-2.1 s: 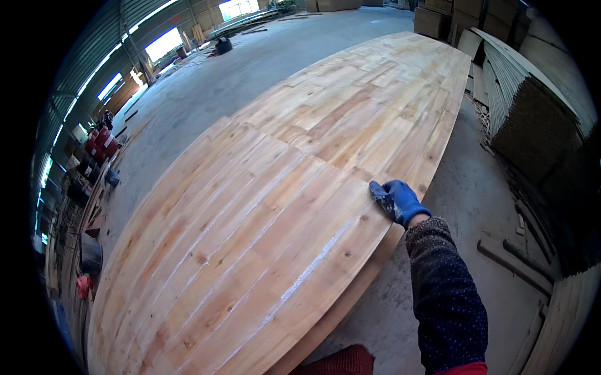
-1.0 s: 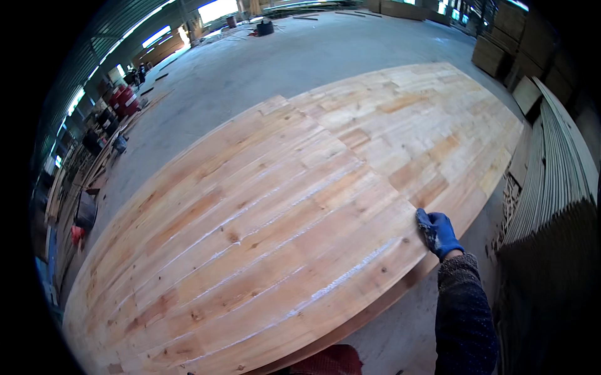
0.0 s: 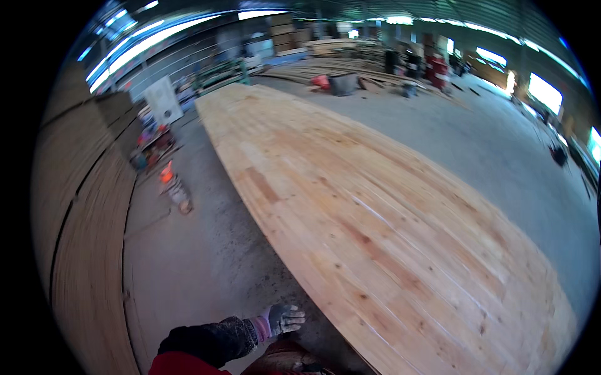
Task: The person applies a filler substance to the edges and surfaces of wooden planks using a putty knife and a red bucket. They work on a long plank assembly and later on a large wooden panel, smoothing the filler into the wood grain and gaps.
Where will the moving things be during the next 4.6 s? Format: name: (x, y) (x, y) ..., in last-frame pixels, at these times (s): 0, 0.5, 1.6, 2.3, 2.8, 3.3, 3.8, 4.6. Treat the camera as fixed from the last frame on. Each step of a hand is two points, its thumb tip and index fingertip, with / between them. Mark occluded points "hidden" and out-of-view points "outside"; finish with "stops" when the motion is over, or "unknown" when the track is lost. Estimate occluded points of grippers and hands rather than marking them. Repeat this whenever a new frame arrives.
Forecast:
left hand: (290, 307)/(297, 311) (197, 260)/(200, 260) (165, 199)/(167, 200) (165, 158)/(165, 160) (166, 128)/(166, 129) (165, 136)/(165, 137) (172, 112)/(173, 113) (200, 93)/(200, 94)
right hand: outside (309, 196)/(310, 195) (195, 118)/(196, 117) (185, 108)/(185, 108) (193, 103)/(193, 102) (186, 97)/(186, 96) (193, 97)/(194, 96) (191, 99)/(191, 99)

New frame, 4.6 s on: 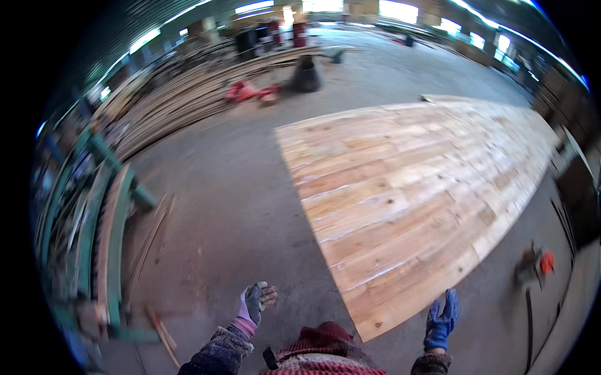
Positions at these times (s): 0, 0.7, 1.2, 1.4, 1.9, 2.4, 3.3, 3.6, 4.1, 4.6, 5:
long glued wooden panel: (437, 178) (435, 143) (431, 113) (437, 120) (442, 112) (435, 123) (446, 126) (435, 123) (465, 134) (471, 143) (451, 129)
left hand: (254, 284)/(265, 285) (298, 181)/(311, 183) (305, 126)/(314, 128) (312, 125)/(325, 128) (318, 122)/(335, 128) (325, 145)/(344, 156) (340, 162)/(338, 174) (337, 157)/(334, 165) (328, 149)/(333, 158) (319, 143)/(319, 150) (335, 167)/(330, 177)
right hand: (438, 304)/(450, 293) (386, 357)/(386, 348) (407, 306)/(417, 312) (408, 309)/(413, 313) (393, 291)/(407, 299) (400, 302)/(402, 306) (410, 298)/(407, 304) (405, 308)/(408, 312) (398, 282)/(385, 299) (393, 276)/(379, 292) (387, 280)/(387, 296)

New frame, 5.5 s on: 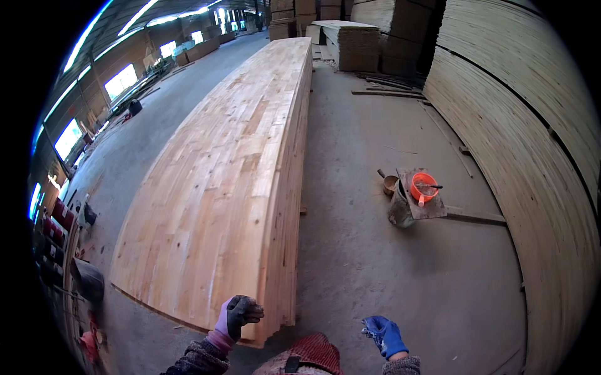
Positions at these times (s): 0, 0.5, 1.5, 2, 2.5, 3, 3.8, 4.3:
orange-red handled filler bucket: (424, 187) (424, 187) (389, 105) (377, 83) (347, 45) (324, 33) (319, 34) (310, 32)
dark-handled putty knife: (431, 187) (431, 187) (397, 108) (384, 86) (352, 47) (324, 34) (322, 36) (312, 31)
left hand: (246, 297)/(252, 302) (366, 179)/(369, 186) (339, 81)/(341, 85) (331, 65)/(332, 68) (338, 52)/(339, 54) (332, 40)/(332, 42) (323, 38)/(322, 39) (315, 36)/(314, 37)
right hand: (369, 322)/(367, 324) (426, 247)/(423, 250) (383, 123)/(380, 126) (377, 92)/(375, 94) (350, 53)/(350, 54) (333, 39)/(333, 42) (326, 37)/(326, 37) (314, 34)/(312, 32)

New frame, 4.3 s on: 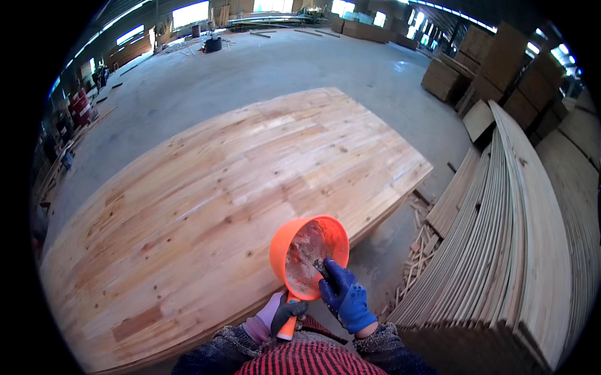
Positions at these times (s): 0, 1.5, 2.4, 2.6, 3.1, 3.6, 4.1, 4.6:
orange-red handled filler bucket: (310, 256) (383, 132) (431, 109) (431, 104) (434, 93) (414, 95) (405, 95) (408, 103)
dark-handled putty knife: (320, 267) (378, 143) (422, 128) (417, 122) (396, 105) (372, 98) (366, 94) (369, 103)
left hand: (305, 306)/(307, 298) (386, 186)/(379, 187) (416, 160)/(417, 163) (414, 162)/(413, 163) (414, 159)/(410, 158) (417, 154)/(412, 155) stops
right hand: (325, 283)/(330, 261) (389, 156)/(380, 162) (432, 131)/(425, 136) (426, 125)/(420, 127) (405, 108)/(400, 109) (377, 102)/(373, 105) (367, 107)/(362, 105) (372, 107)/(368, 106)

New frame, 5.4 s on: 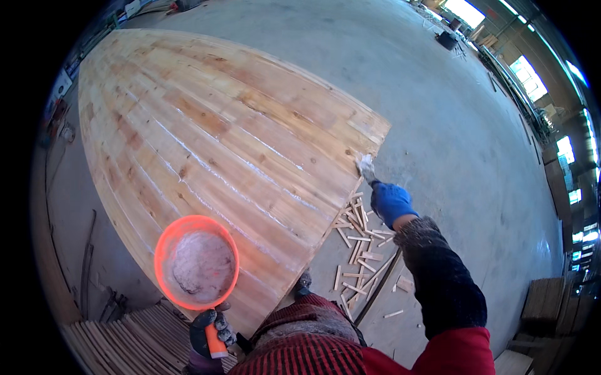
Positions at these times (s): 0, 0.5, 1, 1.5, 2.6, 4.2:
orange-red handled filler bucket: (196, 262) (196, 262) (196, 263) (195, 263) (186, 273) (88, 197)
dark-handled putty knife: (369, 173) (375, 154) (375, 161) (369, 175) (366, 201) (143, 115)
left hand: (208, 314)/(225, 305) (208, 312)/(224, 304) (209, 312)/(226, 304) (207, 313)/(224, 305) (199, 322)/(210, 322) (92, 211)/(96, 210)
right hand: (378, 191)/(378, 189) (386, 171)/(388, 171) (390, 175)/(392, 174) (376, 197)/(376, 188) (371, 228)/(372, 213) (145, 121)/(145, 121)

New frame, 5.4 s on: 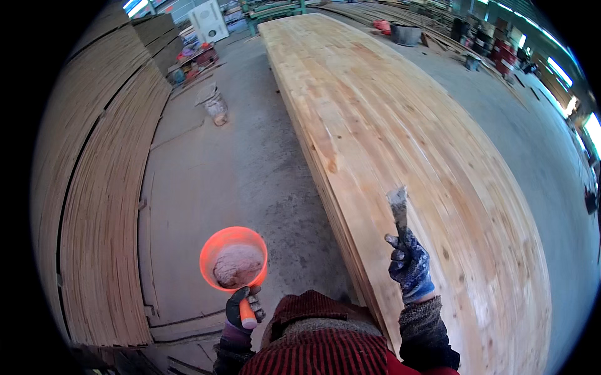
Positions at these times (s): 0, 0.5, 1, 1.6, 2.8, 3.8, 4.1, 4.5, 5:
orange-red handled filler bucket: (234, 260) (246, 280) (222, 218) (218, 125) (305, 80) (313, 95) (309, 98) stops
dark-handled putty knife: (400, 216) (395, 221) (375, 176) (319, 111) (292, 71) (471, 161) (478, 168) (481, 157) (478, 160)
left hand: (243, 290)/(256, 289) (258, 304)/(270, 304) (222, 243)/(233, 243) (212, 144)/(220, 151) (271, 94)/(279, 95) (286, 102)/(293, 112) (285, 104)/(280, 106) (283, 106)/(278, 109) (281, 107)/(275, 110)
right hand: (408, 236)/(399, 227) (408, 237)/(395, 235) (381, 193)/(372, 188) (322, 118)/(319, 119) (287, 73)/(292, 78) (468, 167)/(469, 170) (473, 175)/(480, 178) (487, 163)/(488, 167) (479, 167)/(480, 171)

